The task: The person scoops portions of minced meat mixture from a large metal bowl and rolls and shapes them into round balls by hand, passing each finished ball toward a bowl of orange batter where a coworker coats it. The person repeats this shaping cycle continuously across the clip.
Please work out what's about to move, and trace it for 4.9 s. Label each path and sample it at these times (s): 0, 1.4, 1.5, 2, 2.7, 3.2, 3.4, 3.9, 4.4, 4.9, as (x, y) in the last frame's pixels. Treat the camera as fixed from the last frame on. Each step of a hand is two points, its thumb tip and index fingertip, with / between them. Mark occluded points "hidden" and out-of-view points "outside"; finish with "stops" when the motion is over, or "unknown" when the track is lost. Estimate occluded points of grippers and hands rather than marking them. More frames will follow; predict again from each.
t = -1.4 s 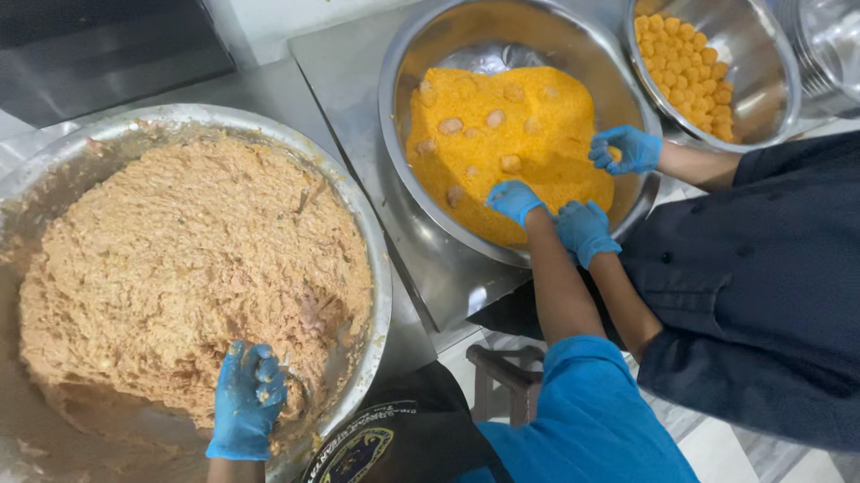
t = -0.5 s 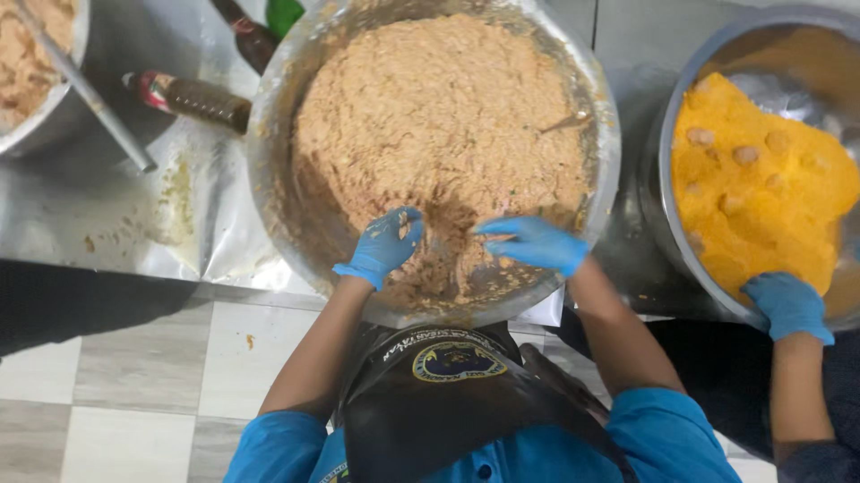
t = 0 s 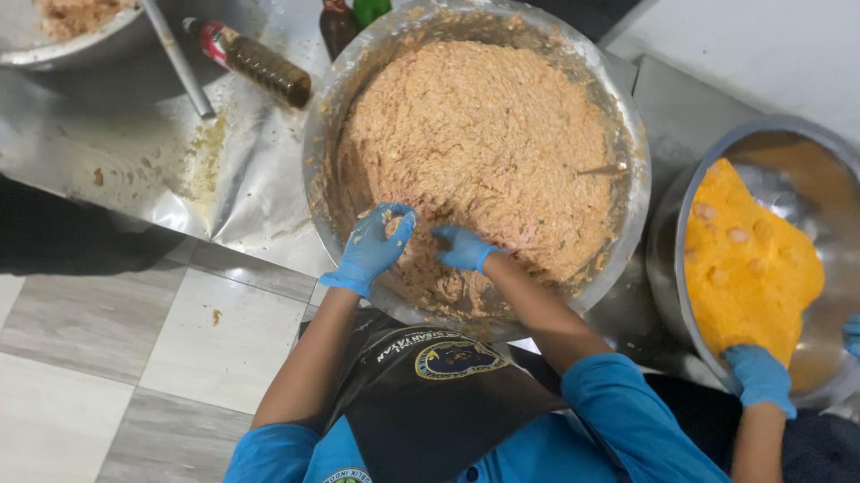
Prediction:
minced meat lump: hidden (456, 253) (456, 244) (478, 225) (465, 235) (495, 236) (473, 230) (476, 230) (500, 234) (506, 232)
left hand: (411, 220)/(408, 215) (448, 214)/(467, 226) (453, 208)/(469, 218) (465, 200)/(474, 193) (455, 192)/(471, 201) (477, 207)/(485, 201) (464, 194)/(488, 199) (453, 201)/(470, 193) (460, 214)/(477, 185) (483, 230)/(487, 187)
right hand: (431, 254)/(425, 226) (489, 265)/(481, 242) (501, 238)/(500, 214) (493, 212)/(474, 207) (483, 224)/(477, 208) (510, 217)/(490, 199) (521, 219)/(512, 198) (514, 231)/(483, 209) (535, 213)/(501, 193) (536, 218)/(506, 201)

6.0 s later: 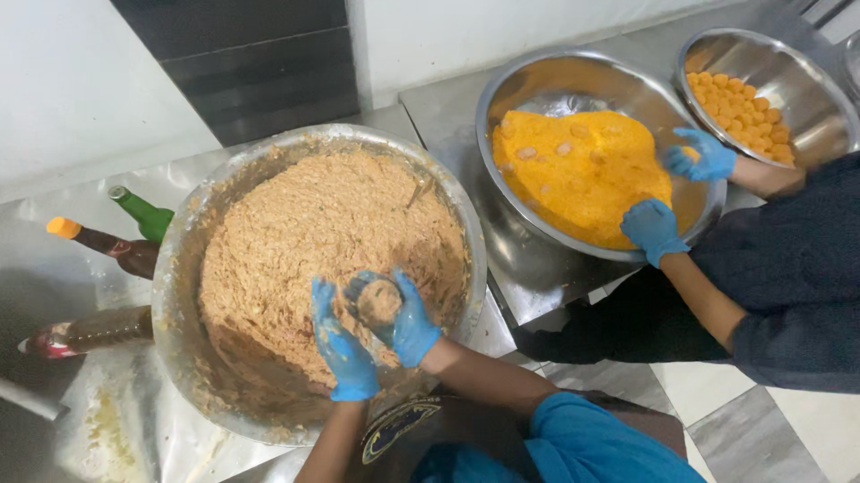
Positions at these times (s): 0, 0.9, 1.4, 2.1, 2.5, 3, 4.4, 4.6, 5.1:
minced meat lump: (379, 301) (361, 306) (349, 318) (361, 306) (353, 306) (346, 305) (367, 318) (365, 320) (389, 321)
left hand: (327, 316)/(332, 288) (323, 304)/(350, 280) (308, 310)/(341, 285) (324, 306)/(332, 276) (305, 308)/(338, 279) (309, 303)/(338, 278) (363, 304)/(361, 293) (365, 307)/(368, 296) (412, 323)/(407, 307)
right hand: (400, 274)/(364, 276) (386, 267)/(354, 275) (372, 283)/(361, 270) (388, 268)/(354, 274) (368, 267)/(347, 261) (364, 267)/(347, 260) (432, 257)/(400, 257) (440, 252)/(409, 253) (453, 251)/(419, 251)

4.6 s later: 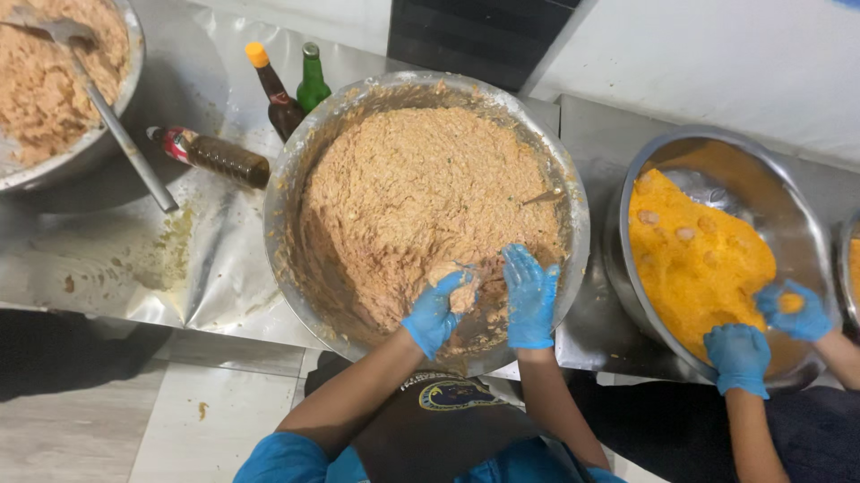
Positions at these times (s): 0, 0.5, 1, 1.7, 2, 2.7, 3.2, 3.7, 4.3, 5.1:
minced meat lump: (454, 284) (471, 296) (475, 303) (515, 327) (508, 314) (499, 305) (483, 291) (450, 295) (478, 335) (473, 309)
small meatball: hidden hidden hidden hidden (548, 280) (688, 278) hidden hidden hidden hidden
left hand: (463, 273)/(467, 265) (493, 311)/(493, 294) (498, 318)/(497, 304) (511, 286)/(534, 302) (497, 271)/(533, 290) (504, 290)/(506, 277) (508, 302)/(498, 289) (476, 310)/(471, 296) (498, 316)/(501, 320) (472, 277)/(480, 284)
right hand: (555, 266)/(519, 248) (571, 273)/(530, 252) (578, 277)/(533, 257) (535, 284)/(512, 263) (561, 252)/(534, 252) (670, 270)/(677, 267) (675, 274)/(663, 263) (587, 267)/(566, 252) (496, 262)/(453, 276) (652, 278)/(650, 277)

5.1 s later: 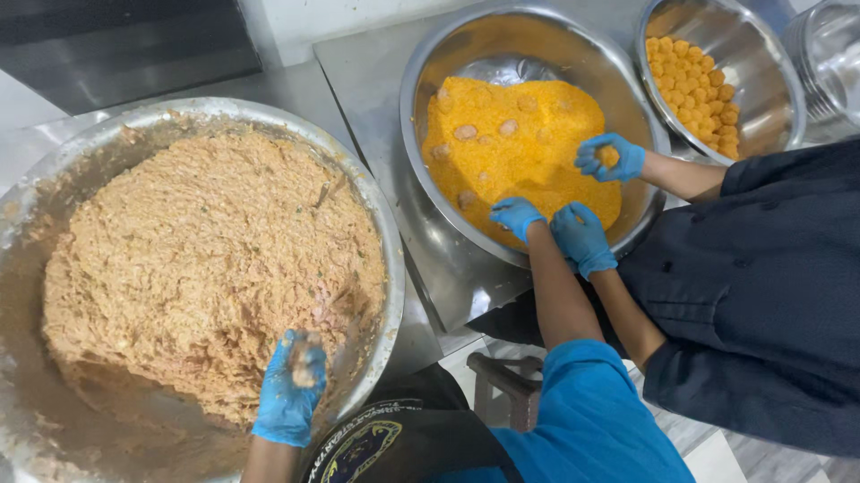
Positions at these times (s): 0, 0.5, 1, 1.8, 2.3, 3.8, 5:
minced meat lump: (306, 365) (289, 372) (247, 402) (329, 386) (301, 367) (197, 422) hidden
small meatball: hidden hidden hidden hidden (503, 192) (449, 255) hidden
left hand: (286, 335)/(301, 333) (303, 366)/(295, 337) (274, 401)/(256, 381) (316, 347)/(338, 355) (278, 333)/(304, 347) (200, 424)/(201, 397) (203, 422)/(206, 391)
right hand: (480, 209)/(481, 205) (490, 203)/(486, 193) (385, 262)/(373, 242) (326, 306)/(298, 316) (490, 181)/(484, 170) (288, 318)/(287, 300) (256, 424)/(258, 408)

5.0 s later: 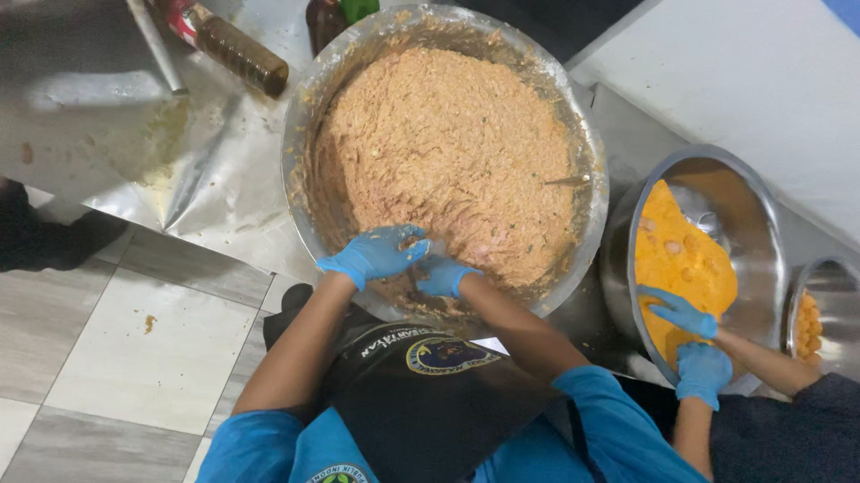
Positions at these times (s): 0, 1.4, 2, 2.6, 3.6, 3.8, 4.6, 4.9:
minced meat lump: hidden (445, 246) (475, 234) (485, 233) (438, 225) (474, 231) (485, 233) (446, 228)
left hand: (426, 249)/(418, 232) (442, 210)/(463, 223) (455, 212)/(468, 194) (465, 208)/(473, 185) (419, 193)/(444, 197) (460, 198)/(477, 203) (469, 207)/(474, 191) (429, 196)/(452, 203)
right hand: (410, 284)/(407, 274) (517, 240)/(497, 225) (500, 219)/(481, 206) (504, 222)/(481, 206) (507, 222)/(498, 200) (506, 218)/(472, 202) (503, 214)/(486, 206) (510, 219)/(503, 200)

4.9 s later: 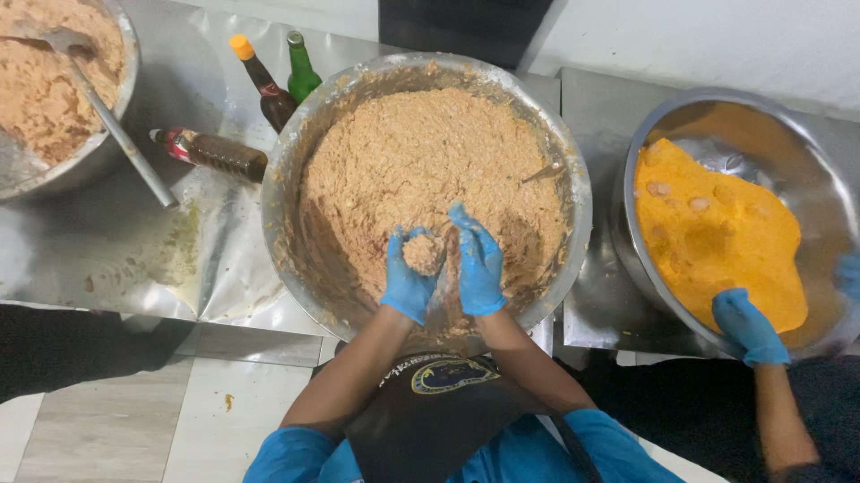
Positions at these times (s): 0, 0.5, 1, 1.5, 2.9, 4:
minced meat lump: (422, 254) (435, 247) (443, 252) (438, 252) (443, 267) (490, 300)
left hand: (398, 229)/(421, 229) (396, 232)/(424, 221) (413, 233)/(422, 209) (399, 231)/(435, 228) (461, 268)/(459, 260) (490, 278)/(509, 283)
right hand: (464, 230)/(456, 214) (461, 231)/(438, 219) (467, 229)/(440, 228) (475, 230)/(445, 222) (526, 230)/(487, 218) (508, 259)/(473, 240)

